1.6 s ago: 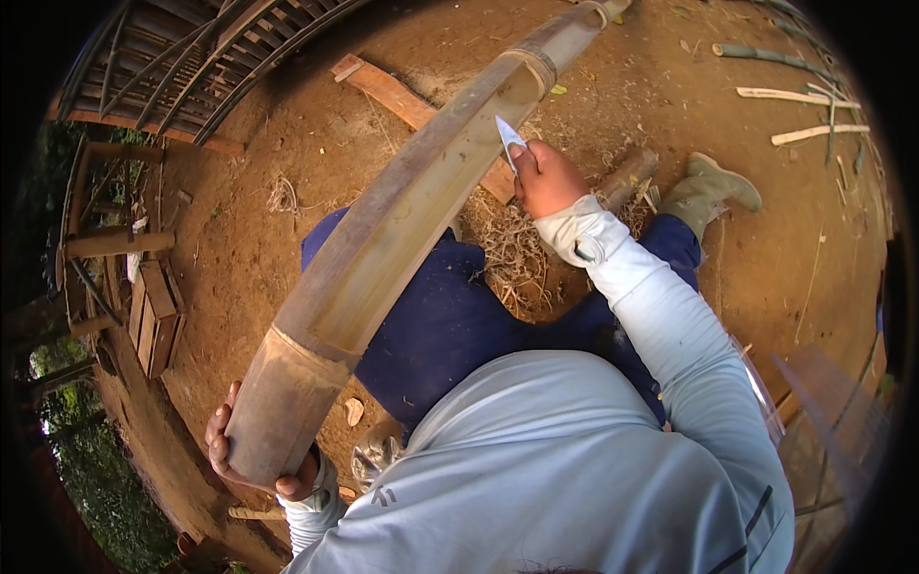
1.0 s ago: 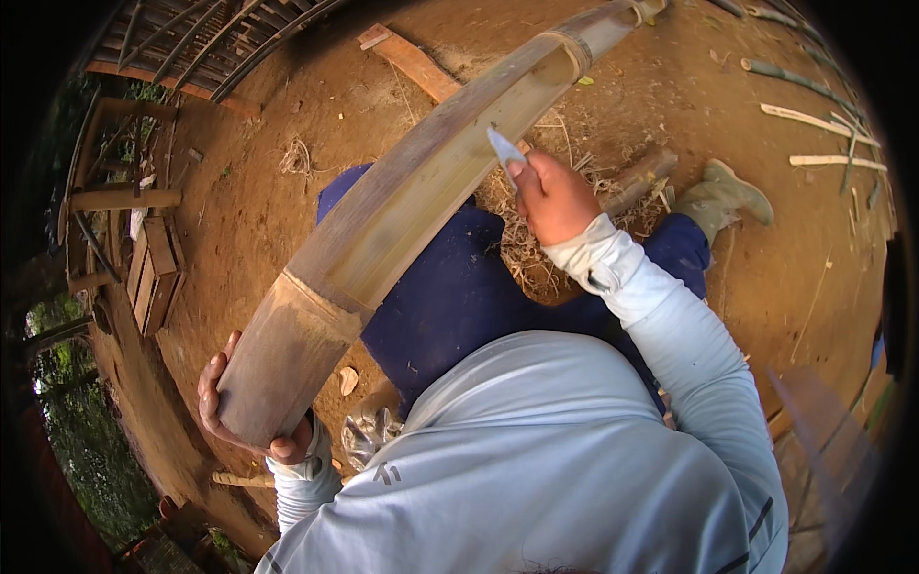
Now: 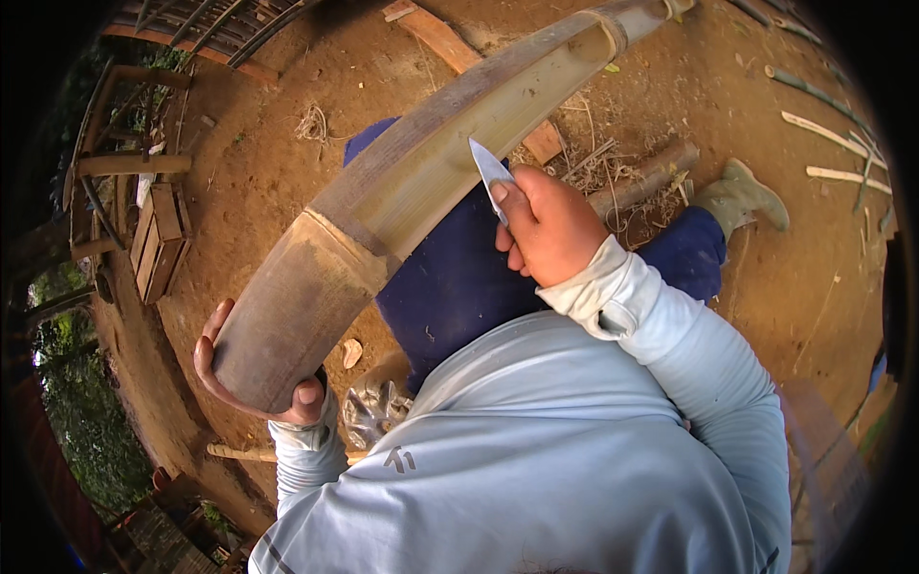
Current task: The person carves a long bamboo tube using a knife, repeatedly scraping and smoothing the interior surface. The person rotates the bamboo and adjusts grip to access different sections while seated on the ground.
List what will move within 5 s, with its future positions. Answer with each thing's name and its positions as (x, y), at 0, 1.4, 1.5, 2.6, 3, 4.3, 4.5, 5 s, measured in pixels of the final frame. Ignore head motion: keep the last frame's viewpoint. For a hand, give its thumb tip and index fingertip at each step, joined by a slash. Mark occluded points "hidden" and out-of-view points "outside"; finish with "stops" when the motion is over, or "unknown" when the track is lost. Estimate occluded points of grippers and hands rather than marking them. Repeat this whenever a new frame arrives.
small knife with black handle: (498, 188) (472, 223) (478, 218) (450, 249) (452, 239) (455, 220) (440, 250) (444, 245)
right hand: (496, 190)/(503, 213) (483, 202)/(495, 228) (485, 200)/(497, 225) (462, 233)/(475, 250) (461, 225)/(478, 242) (453, 227)/(463, 246) (447, 242)/(461, 260) (445, 243)/(460, 262)

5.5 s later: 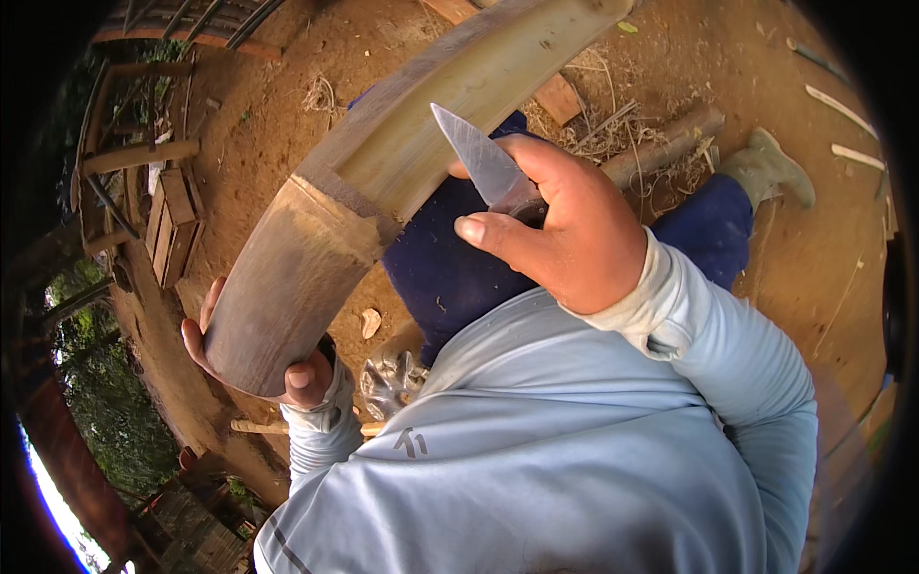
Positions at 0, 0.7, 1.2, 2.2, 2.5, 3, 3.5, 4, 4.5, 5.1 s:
long carved bamboo tube: (438, 109) (432, 103) (436, 101) (432, 112) (428, 104) (432, 97) (426, 89) stops
small knife with black handle: (503, 184) (413, 203) (438, 199) (447, 262) (440, 252) (474, 202) (524, 142) (541, 100) (538, 110) (527, 118)
left hand: (302, 374)/(181, 316) (298, 367)/(179, 313) (307, 374)/(181, 319) (304, 377)/(180, 328) (297, 369)/(178, 324) (297, 367)/(179, 315) (265, 357)/(181, 296) (273, 354)/(183, 300) (279, 356)/(183, 302) (280, 358)/(185, 300)
right hand: (471, 223)/(471, 188) (421, 228)/(425, 203) (429, 228)/(416, 200) (466, 287)/(425, 223) (454, 278)/(417, 226) (465, 249)/(452, 215) (522, 148)/(510, 155) (538, 104)/(529, 109) (535, 111)/(533, 128) (509, 136)/(519, 159)

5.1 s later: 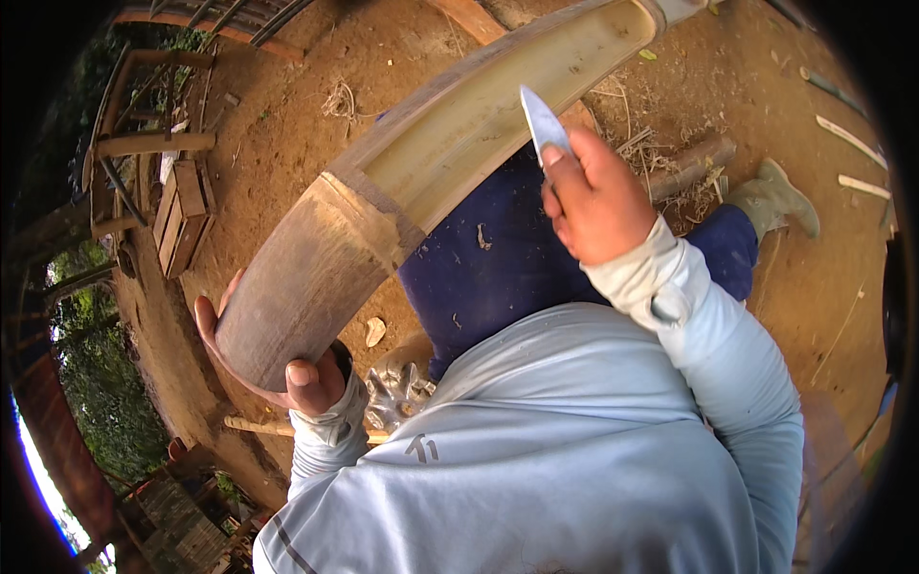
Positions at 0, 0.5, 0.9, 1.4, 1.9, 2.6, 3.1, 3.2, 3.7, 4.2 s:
small knife with black handle: (553, 146) (521, 163) (471, 229) (467, 231) (458, 241) (463, 203) (507, 219) (568, 167) (613, 88) (585, 95)
right hand: (535, 163)/(542, 186) (508, 188)/(525, 208) (481, 221)/(503, 232) (473, 223)/(497, 239) (464, 225)/(488, 240) (440, 239)/(437, 194) (482, 241)/(492, 229) (537, 192)/(547, 193) (608, 85)/(600, 97) (585, 89)/(581, 100)

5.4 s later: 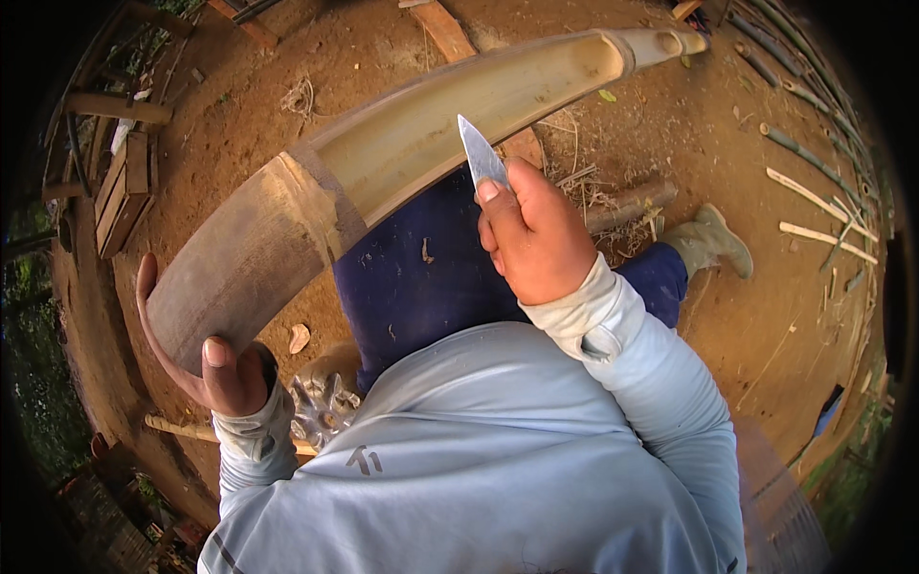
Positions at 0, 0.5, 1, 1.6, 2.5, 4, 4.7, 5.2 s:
long carved bamboo tube: (431, 126) (431, 125) (433, 122) (429, 121) (417, 121) (401, 73) (407, 93) (384, 111)
small knife with black handle: (488, 174) (465, 179) (452, 179) (412, 224) (413, 148) (654, 161) (544, 117) (706, 143)
left hand: (208, 337)/(154, 259) (217, 344)/(151, 258) (207, 338)/(149, 255) (204, 331)/(149, 253) (185, 297)/(158, 230) (160, 234)/(138, 205) (158, 413)/(94, 220) outside/(41, 318)
right hand: (495, 174)/(497, 196) (472, 184)/(479, 206) (446, 196)/(459, 222) (425, 219)/(442, 243) (382, 182)/(391, 128) (638, 144)/(634, 125) (473, 141)/(502, 85) (614, 104)/(632, 79)

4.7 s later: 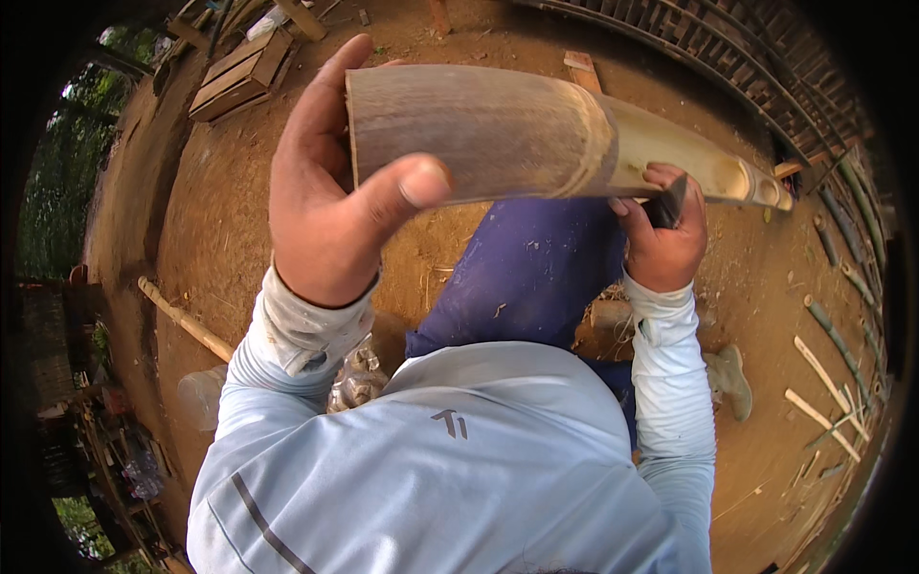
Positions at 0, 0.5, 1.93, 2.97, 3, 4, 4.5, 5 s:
long carved bamboo tube: (632, 148) (657, 156) (656, 66) (636, 167) (635, 174) (595, 182) (586, 162) (595, 147)
small knife with black handle: (668, 205) (759, 261) (745, 97) (692, 218) (689, 227) (698, 229) (629, 243) (556, 255)
left hand: (450, 188)/(355, 46) (346, 464)/(287, 44) (527, 48)/outside (383, 233)/(372, 146) (371, 239)/(368, 153) (323, 274)/(351, 178) (344, 237)/(316, 156) (328, 214)/(316, 139)
right hand: (616, 198)/(652, 171) (714, 215)/(730, 205) (703, 85)/(710, 96) (645, 220)/(675, 180) (643, 228)/(673, 188) (688, 244)/(714, 209) (619, 248)/(664, 206) (561, 250)/(584, 201)

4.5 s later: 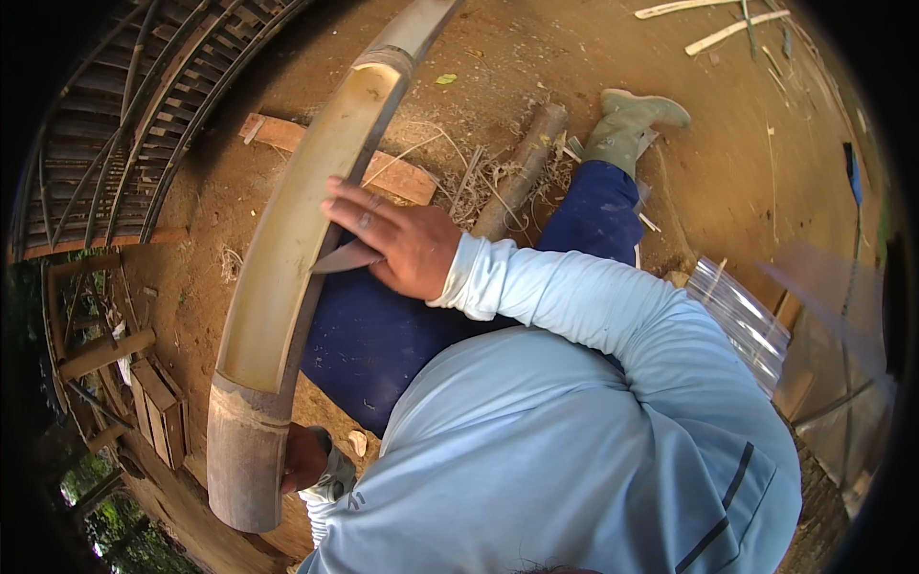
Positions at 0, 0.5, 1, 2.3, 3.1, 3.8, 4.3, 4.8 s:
long carved bamboo tube: (294, 230) (290, 205) (294, 225) (275, 295) (271, 292) (277, 281) stops
small knife with black handle: (362, 254) (327, 365) (332, 392) (347, 357) (339, 344) (333, 324) (368, 206) (324, 249)
left hand: (271, 489)/(217, 474) (256, 486)/(208, 459) (264, 496)/(221, 424) (299, 446)/(244, 397) (276, 445)/(227, 401) unknown
right hand: (371, 256)/(329, 203) (332, 346)/(280, 328) (343, 360)/(286, 379) (343, 347)/(285, 354) (347, 332)/(281, 352) (343, 334)/(280, 331) (362, 138)/(296, 185) (318, 318)/(285, 235)

